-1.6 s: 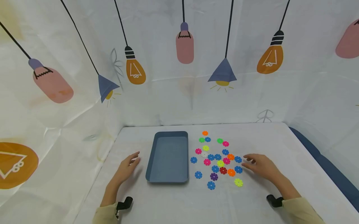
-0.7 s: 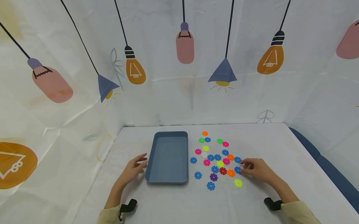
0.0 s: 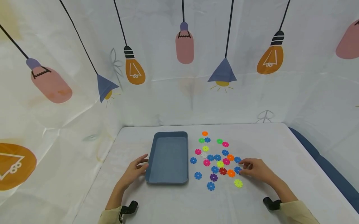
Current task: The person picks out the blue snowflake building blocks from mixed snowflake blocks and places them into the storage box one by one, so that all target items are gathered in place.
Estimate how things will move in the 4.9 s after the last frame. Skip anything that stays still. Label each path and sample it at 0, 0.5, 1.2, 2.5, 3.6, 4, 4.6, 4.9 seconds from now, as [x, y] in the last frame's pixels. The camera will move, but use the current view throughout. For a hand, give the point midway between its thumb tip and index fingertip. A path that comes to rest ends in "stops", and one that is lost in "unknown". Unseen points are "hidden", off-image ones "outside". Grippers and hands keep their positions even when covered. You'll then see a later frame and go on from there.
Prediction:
blue snowflake block: [238, 170] [238, 170] [238, 170] [226, 165] [194, 160] [186, 159] [178, 155] [174, 153]
right hand: [241, 172] [241, 173] [240, 174] [226, 165] [195, 160] [186, 157] [177, 154] [175, 152]

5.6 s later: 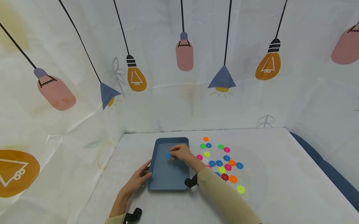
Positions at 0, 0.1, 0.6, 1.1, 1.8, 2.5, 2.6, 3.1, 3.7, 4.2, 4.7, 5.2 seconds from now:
blue snowflake block: [169, 156] [168, 154] [164, 151] [164, 149] stops
right hand: [169, 154] [168, 153] [165, 150] [165, 148] [163, 148] [163, 148] [163, 148] [162, 148] [162, 148] [162, 148] [163, 146] [168, 137]

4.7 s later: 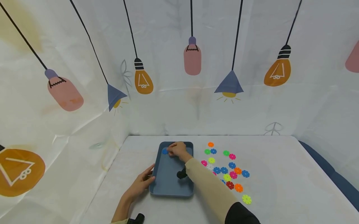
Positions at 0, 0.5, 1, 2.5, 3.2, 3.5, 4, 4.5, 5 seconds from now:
right hand: [167, 150] [172, 141] [191, 138] [246, 159] [252, 174] [250, 176] stops

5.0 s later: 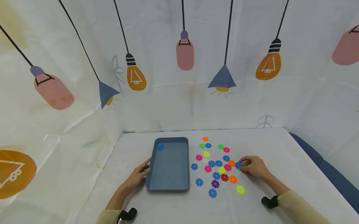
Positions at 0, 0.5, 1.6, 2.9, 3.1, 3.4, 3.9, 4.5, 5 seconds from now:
blue snowflake block: [238, 165] [232, 164] [210, 163] [181, 166] [177, 165] [171, 164] [166, 160] [162, 156] [162, 153]
right hand: [242, 168] [235, 165] [212, 164] [181, 166] [177, 165] [171, 164] [166, 159] [163, 155] [163, 153]

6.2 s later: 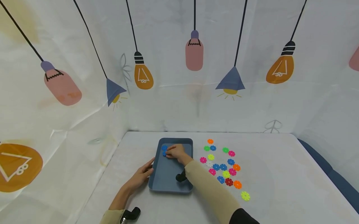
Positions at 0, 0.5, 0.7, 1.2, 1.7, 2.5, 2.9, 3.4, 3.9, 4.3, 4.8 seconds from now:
right hand: [166, 152] [165, 154] [164, 154] [164, 154] [164, 156] [164, 155] [164, 152] [173, 154] [193, 161] [211, 168] [220, 176]

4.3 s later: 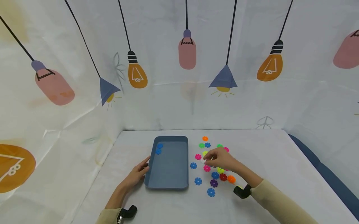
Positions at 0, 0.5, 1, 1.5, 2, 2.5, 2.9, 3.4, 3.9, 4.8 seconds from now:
blue snowflake block: [215, 175] [215, 175] [215, 175] [215, 175] [215, 175] [215, 175] [215, 173] [208, 167] [199, 163] [183, 166]
right hand: [205, 164] [214, 172] [218, 176] [216, 177] [216, 178] [216, 178] [215, 173] [208, 167] [199, 164] [184, 166]

